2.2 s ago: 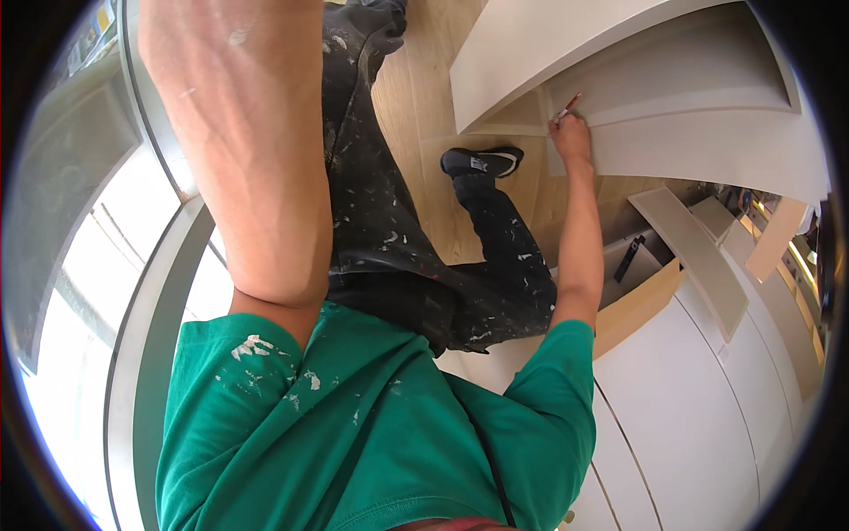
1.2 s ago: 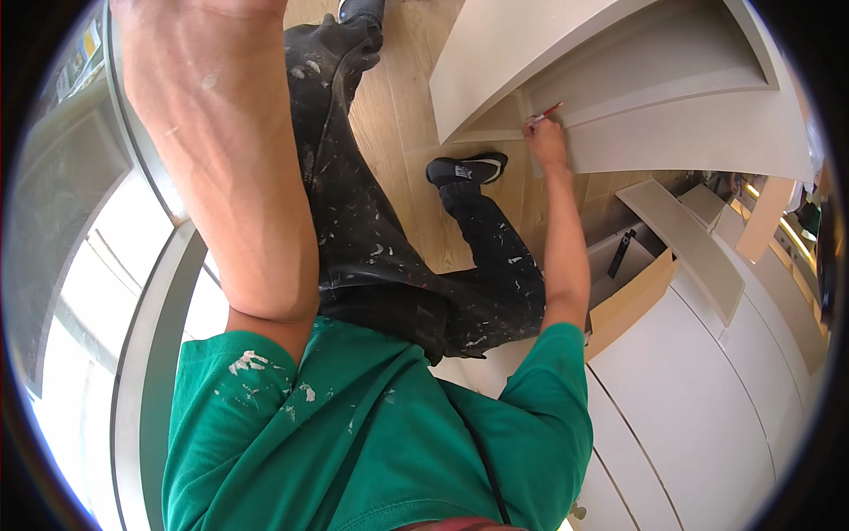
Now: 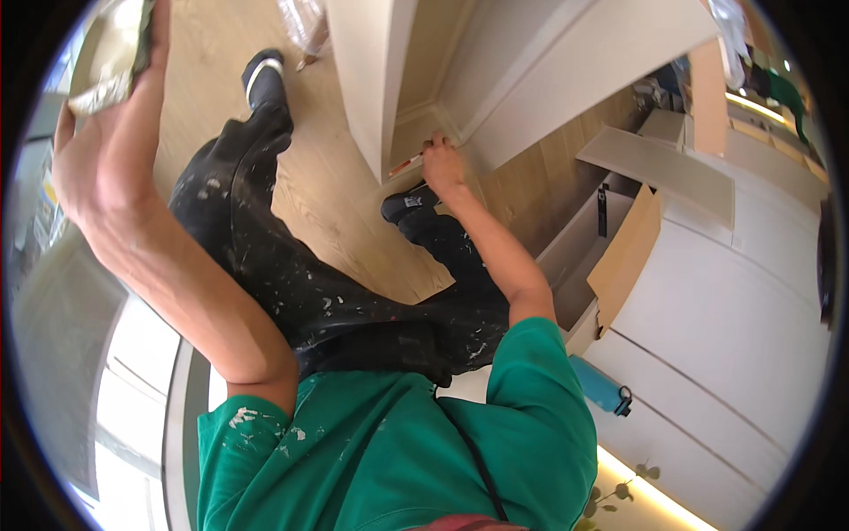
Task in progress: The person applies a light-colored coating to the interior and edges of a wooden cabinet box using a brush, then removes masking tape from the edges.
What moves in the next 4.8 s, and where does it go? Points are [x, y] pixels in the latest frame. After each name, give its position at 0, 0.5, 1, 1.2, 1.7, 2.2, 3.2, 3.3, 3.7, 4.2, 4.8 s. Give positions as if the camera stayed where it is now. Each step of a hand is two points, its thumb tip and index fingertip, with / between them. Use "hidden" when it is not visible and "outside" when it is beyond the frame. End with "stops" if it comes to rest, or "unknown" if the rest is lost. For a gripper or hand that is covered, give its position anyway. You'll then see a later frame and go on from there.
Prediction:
thin red and white paintbrush: [414, 159] [405, 159] [406, 149] [408, 146] [405, 139] [406, 139] [475, 196] [536, 213] [633, 314] [610, 297] [610, 299]
small cut-down paint container: [111, 50] [109, 54] [110, 52] [109, 51] [110, 48] [110, 47] [133, 31] [136, 24] [538, 149] [536, 206] [523, 148]
left hand: [75, 92]/[108, 22] [78, 89]/[107, 29] [80, 83]/[109, 26] [81, 81]/[110, 25] [79, 78]/[110, 21] [80, 77]/[112, 20] [93, 65]/[132, 3] [91, 62]/outside [513, 108]/[545, 99] [534, 162]/[557, 184] [498, 102]/[538, 117]
right hand: [428, 156]/[429, 150] [424, 155]/[428, 149] [426, 149]/[429, 146] [428, 148]/[430, 145] [424, 143]/[428, 141] [424, 145]/[427, 144] [460, 181]/[461, 175] [511, 186]/[507, 177] [636, 303]/[633, 279] [587, 264]/[578, 244] [593, 270]/[598, 253]

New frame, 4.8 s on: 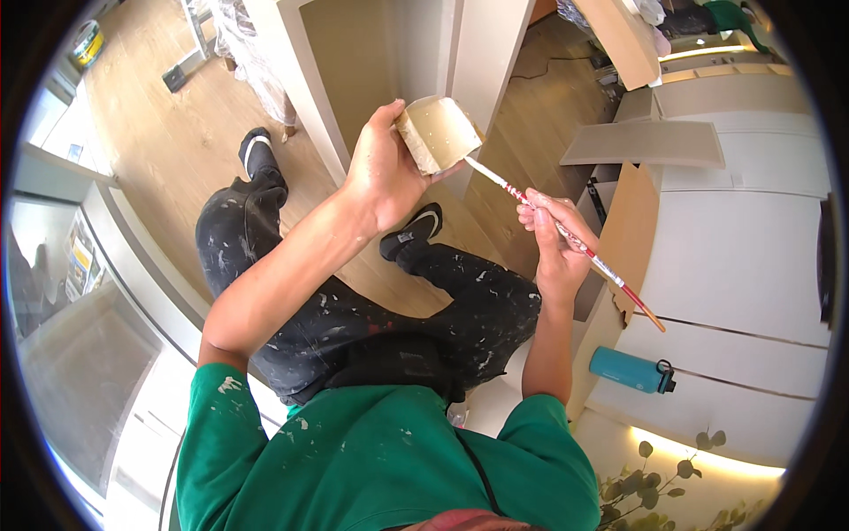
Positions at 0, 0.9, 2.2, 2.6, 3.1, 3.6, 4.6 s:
thin red and white paintbrush: [564, 232] [554, 212] [467, 220] [466, 219] [464, 217] [465, 219] [502, 265]
small cut-down paint container: [438, 134] [407, 93] [394, 79] [388, 80] [389, 77] [391, 76] [431, 138]
left hand: [402, 106]/[444, 108] [361, 70]/[410, 67] [341, 50]/[395, 45] [333, 47]/[394, 43] [340, 47]/[395, 46] [341, 48]/[394, 47] [399, 113]/[442, 115]
right hand: [535, 211]/[531, 193] [534, 191]/[524, 179] [457, 203]/[448, 187] [456, 203]/[448, 188] [455, 202]/[448, 186] [455, 202]/[447, 187] [499, 256]/[488, 224]

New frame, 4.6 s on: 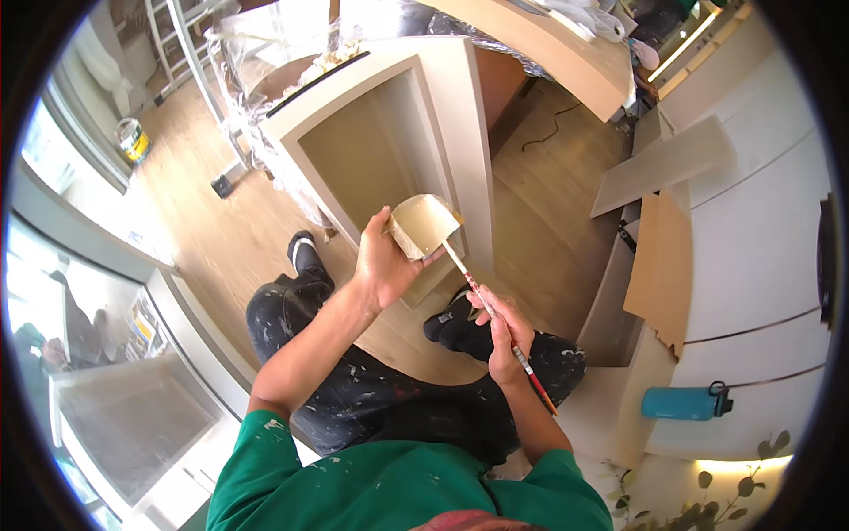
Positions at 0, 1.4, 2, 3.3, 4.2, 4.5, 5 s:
thin red and white paintbrush: [497, 323] [570, 331] [559, 349] [634, 424] [635, 410] stops
small cut-down paint container: [423, 226] [260, 288] [298, 277] [645, 372] stops
left hand: [391, 210]/[429, 204] [237, 267]/[286, 253] [266, 257]/[304, 249] [644, 356]/[644, 348] [512, 281]/[522, 261] [461, 245]/[468, 224] [453, 228]/[459, 203]
right hand: [492, 315]/[479, 289] [587, 353]/[580, 338] [558, 353]/[559, 334] [636, 414]/[645, 405] stops

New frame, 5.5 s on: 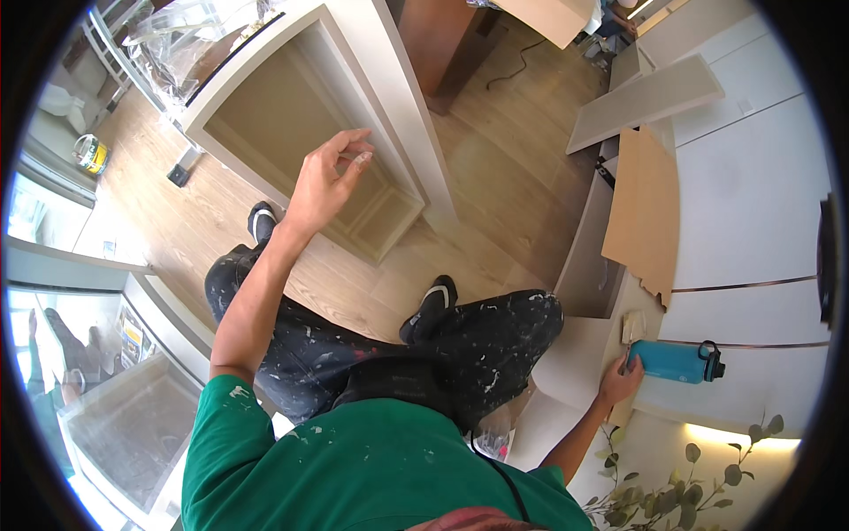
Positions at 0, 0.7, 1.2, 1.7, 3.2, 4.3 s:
strip of masking tape: hidden hidden [388, 248] [376, 252] [370, 262] [375, 260]
left hand: [362, 157]/[367, 131] [165, 128]/[161, 112] [165, 132]/[166, 121] [160, 138]/[164, 118] [230, 147]/[205, 156] [238, 139]/[222, 140]
right hand: [625, 358]/[639, 355] [600, 307]/[609, 301] [389, 251]/[386, 247] [381, 258]/[380, 258] [378, 261]/[376, 259] [385, 264]/[383, 263]

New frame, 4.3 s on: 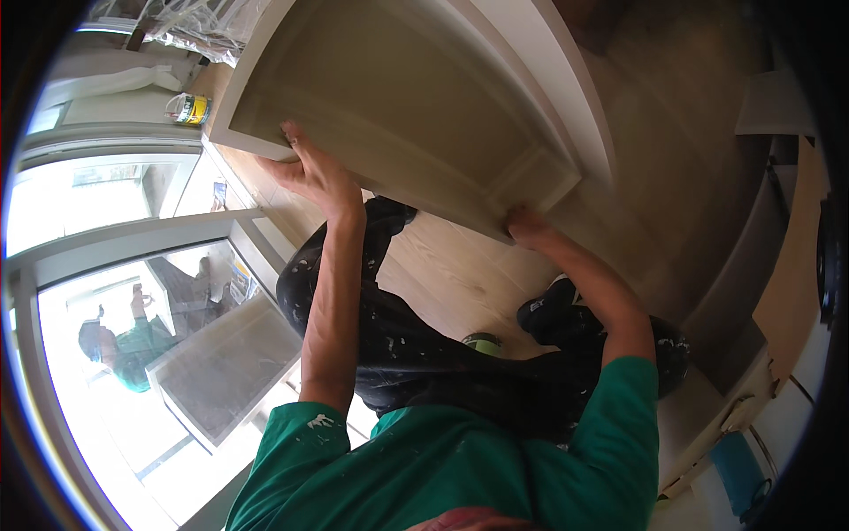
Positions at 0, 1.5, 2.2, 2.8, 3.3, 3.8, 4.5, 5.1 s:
strip of masking tape: [508, 223] [502, 170] [536, 223] [528, 227] [526, 232] [525, 232] [541, 223] [531, 233]
left hand: [289, 121]/[276, 118] [297, 114]/[277, 115] [289, 113]/[255, 117] stops
right hand: [518, 231]/[516, 228] [483, 128]/[483, 129] [531, 230]/[536, 222] [527, 230]/[532, 227] [527, 234]/[530, 231] [528, 234]/[528, 232] [541, 223]/[542, 219] [529, 235]/[533, 229]

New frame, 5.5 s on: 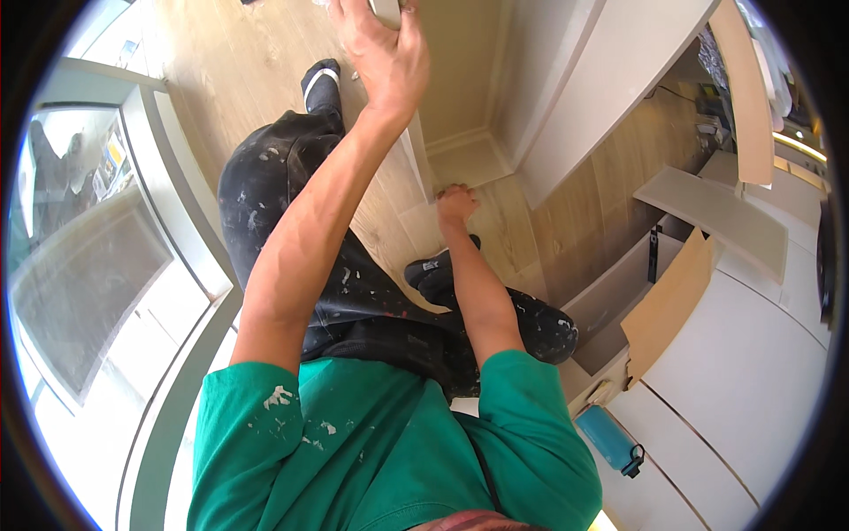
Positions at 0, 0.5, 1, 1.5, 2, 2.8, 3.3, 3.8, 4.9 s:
strip of masking tape: [443, 192] [442, 181] [440, 190] [430, 154] [459, 150] [443, 144] [497, 157] [518, 216] [576, 345]
right hand: [442, 194]/[451, 190] [439, 181]/[452, 177] [439, 194]/[450, 185] [428, 134]/[432, 145] [468, 140]/[465, 147] [429, 153]/[439, 146] [500, 154]/[502, 158] [533, 228]/[536, 225] [585, 355]/[590, 350]

